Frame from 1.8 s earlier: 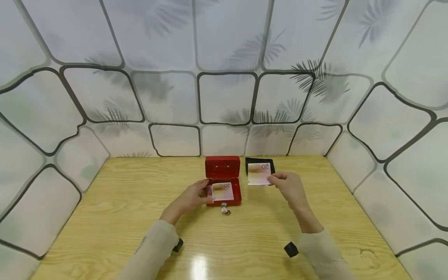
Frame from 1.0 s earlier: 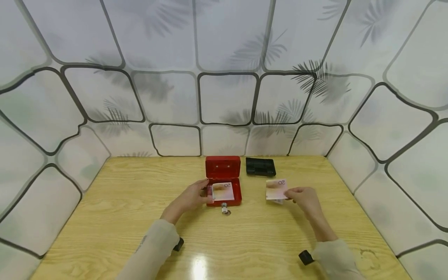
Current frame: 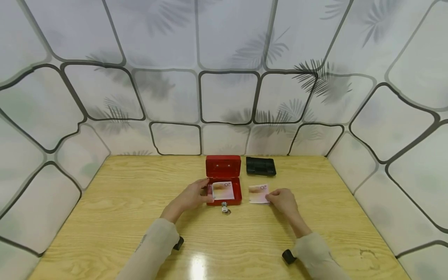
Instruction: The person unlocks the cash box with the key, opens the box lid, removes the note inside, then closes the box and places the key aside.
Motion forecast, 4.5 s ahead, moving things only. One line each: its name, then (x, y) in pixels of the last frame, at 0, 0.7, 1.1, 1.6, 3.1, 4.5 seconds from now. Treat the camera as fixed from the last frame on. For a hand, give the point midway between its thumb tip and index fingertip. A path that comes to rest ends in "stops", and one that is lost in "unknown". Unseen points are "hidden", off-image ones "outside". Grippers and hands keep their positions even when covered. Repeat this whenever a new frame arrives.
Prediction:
right hand: (267, 197) (267, 196) (271, 190) (259, 185) (229, 194) (224, 190)

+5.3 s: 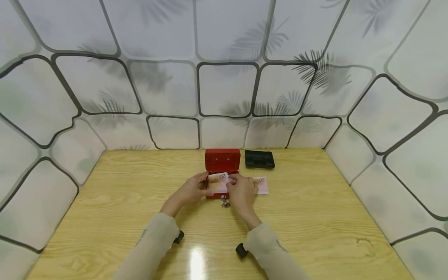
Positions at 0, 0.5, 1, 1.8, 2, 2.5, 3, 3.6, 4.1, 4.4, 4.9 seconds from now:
pink-orange 20 banknote: (218, 183) (220, 173) (229, 165) (278, 164) (288, 168) (289, 180) (282, 185) stops
right hand: (229, 179) (228, 176) (238, 172) (287, 167) (297, 170) (298, 182) (292, 187) (290, 188) (289, 188) (290, 187) (254, 176)

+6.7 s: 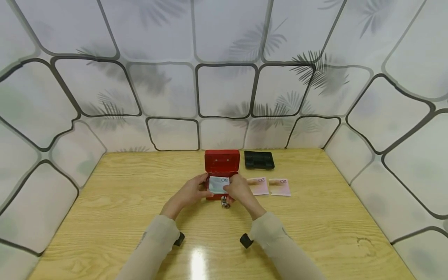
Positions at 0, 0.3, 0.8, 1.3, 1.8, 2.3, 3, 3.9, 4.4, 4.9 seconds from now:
green 50 banknote: (219, 185) (217, 186) (216, 184) (217, 183) (218, 183) (223, 177) (251, 171) (302, 178) (305, 184) (305, 185)
right hand: (226, 189) (224, 189) (222, 184) (222, 184) (224, 180) (230, 175) (260, 169) (307, 176) (310, 182) (311, 185)

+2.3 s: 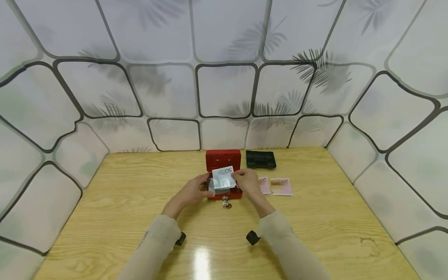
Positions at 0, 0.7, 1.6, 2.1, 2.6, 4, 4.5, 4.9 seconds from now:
green 50 banknote: (224, 177) (252, 170) (303, 178) (307, 183) (307, 185) (304, 188) stops
right hand: (232, 175) (261, 169) (309, 176) (312, 182) (313, 185) (314, 188) (303, 180) (274, 178)

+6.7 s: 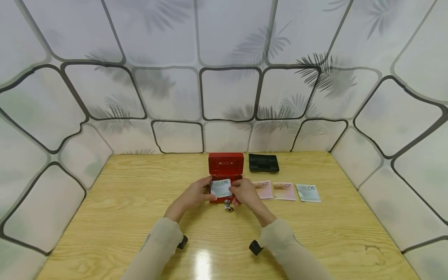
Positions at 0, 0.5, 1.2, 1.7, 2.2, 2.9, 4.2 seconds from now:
green 50 banknote: (221, 188) (220, 188) (219, 186) (221, 184) (232, 174) (260, 167) (278, 202)
right hand: (229, 187) (228, 187) (223, 188) (227, 186) (239, 176) (268, 170) (285, 205)

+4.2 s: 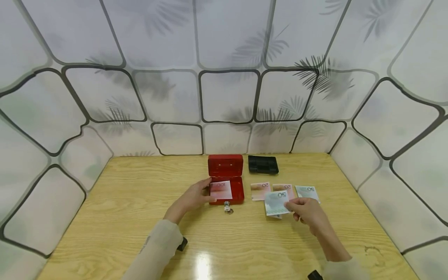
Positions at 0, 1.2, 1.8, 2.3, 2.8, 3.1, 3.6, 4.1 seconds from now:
green 50 banknote: (277, 203) (264, 214) stops
right hand: (284, 206) (273, 217) (273, 217) (275, 212) (266, 193) (253, 187) (237, 184) (231, 187)

